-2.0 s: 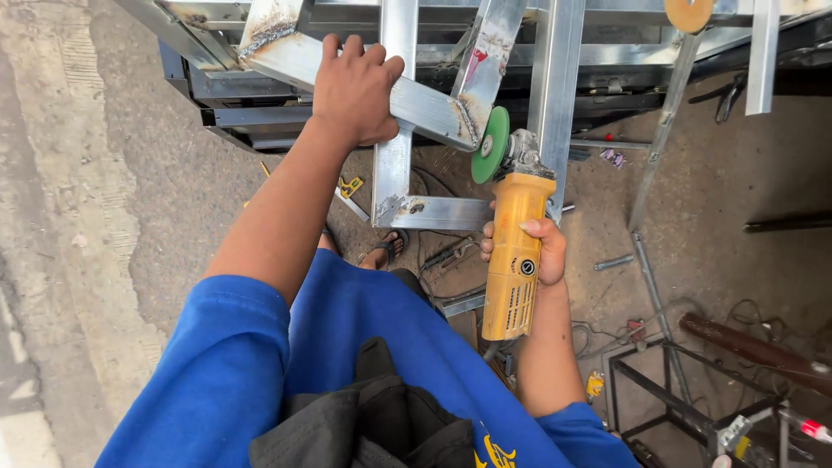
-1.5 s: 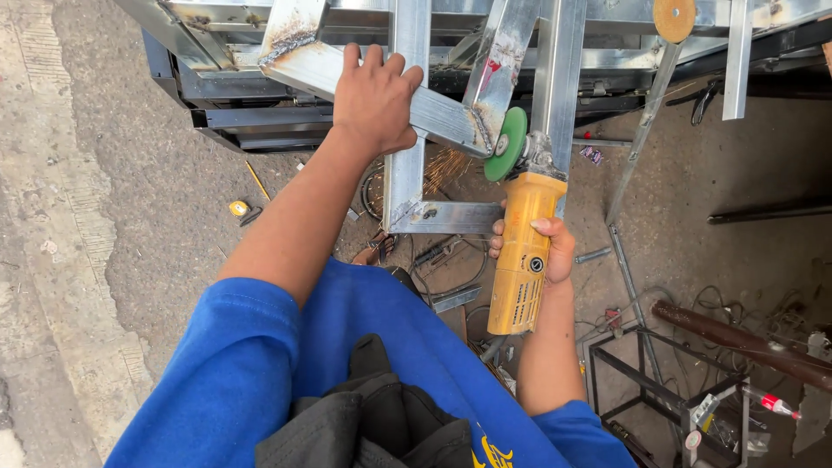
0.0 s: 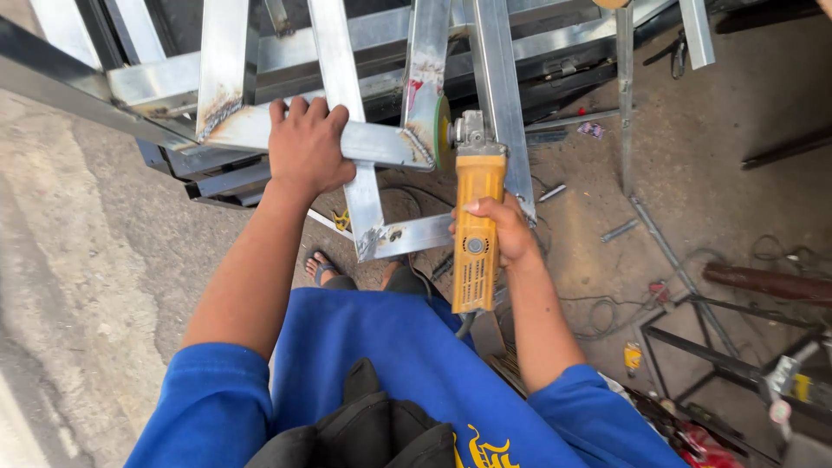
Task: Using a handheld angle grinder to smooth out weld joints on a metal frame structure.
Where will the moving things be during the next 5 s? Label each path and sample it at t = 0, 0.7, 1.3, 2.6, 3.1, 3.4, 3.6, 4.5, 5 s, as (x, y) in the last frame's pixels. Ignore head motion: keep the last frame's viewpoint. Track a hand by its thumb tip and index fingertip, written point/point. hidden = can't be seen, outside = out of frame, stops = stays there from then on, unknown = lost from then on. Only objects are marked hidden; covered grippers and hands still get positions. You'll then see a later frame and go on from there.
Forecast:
yellow angle grinder: (477, 208) (484, 199) (476, 197) (473, 196) (463, 195) (468, 196) stops
right hand: (465, 207)/(459, 196) (493, 192)/(460, 182) (480, 190)/(452, 179) (475, 190)/(451, 179) (465, 191)/(445, 181) (468, 191)/(449, 182) (467, 199)/(448, 189) (464, 204)/(456, 191) (443, 208)/(463, 181)

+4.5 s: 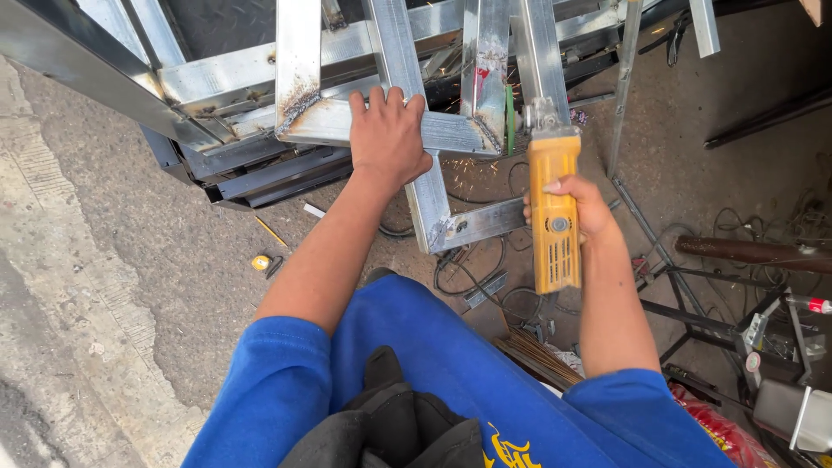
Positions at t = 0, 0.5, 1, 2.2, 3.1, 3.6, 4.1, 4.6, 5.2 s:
yellow angle grinder: (553, 190) (563, 185) (577, 152) (591, 175) (579, 165) (564, 144) (569, 140) (567, 135) (553, 132)
left hand: (421, 151)/(412, 113) (412, 151)/(413, 116) (406, 147)/(404, 116) (384, 164)/(382, 120) (381, 159)/(381, 120) (381, 155)/(382, 119) (377, 157)/(377, 119) (376, 154)/(376, 117) (363, 153)/(367, 117)
right hand: (551, 189)/(528, 178) (543, 193)/(549, 167) (565, 169)/(564, 142) (594, 173)/(560, 181) (583, 158)/(544, 161) (566, 135)/(534, 137) (564, 133)/(544, 138) (562, 129)/(541, 135) (550, 130)/(527, 128)

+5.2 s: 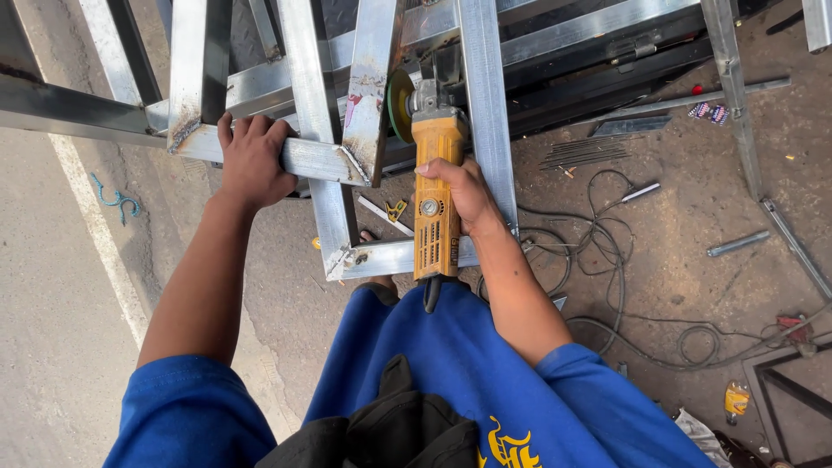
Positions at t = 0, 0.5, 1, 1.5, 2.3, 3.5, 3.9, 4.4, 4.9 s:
yellow angle grinder: (435, 173) (417, 189) (416, 182) (412, 171) (409, 172) (415, 160) (415, 153) (414, 148) (417, 158)
right hand: (412, 174)/(417, 165) (396, 185)/(405, 179) (392, 177)/(403, 170) (391, 166)/(401, 162) (388, 169)/(399, 161) (390, 157)/(407, 143) (388, 151)/(404, 137) (387, 144)/(407, 129) (389, 156)/(408, 141)

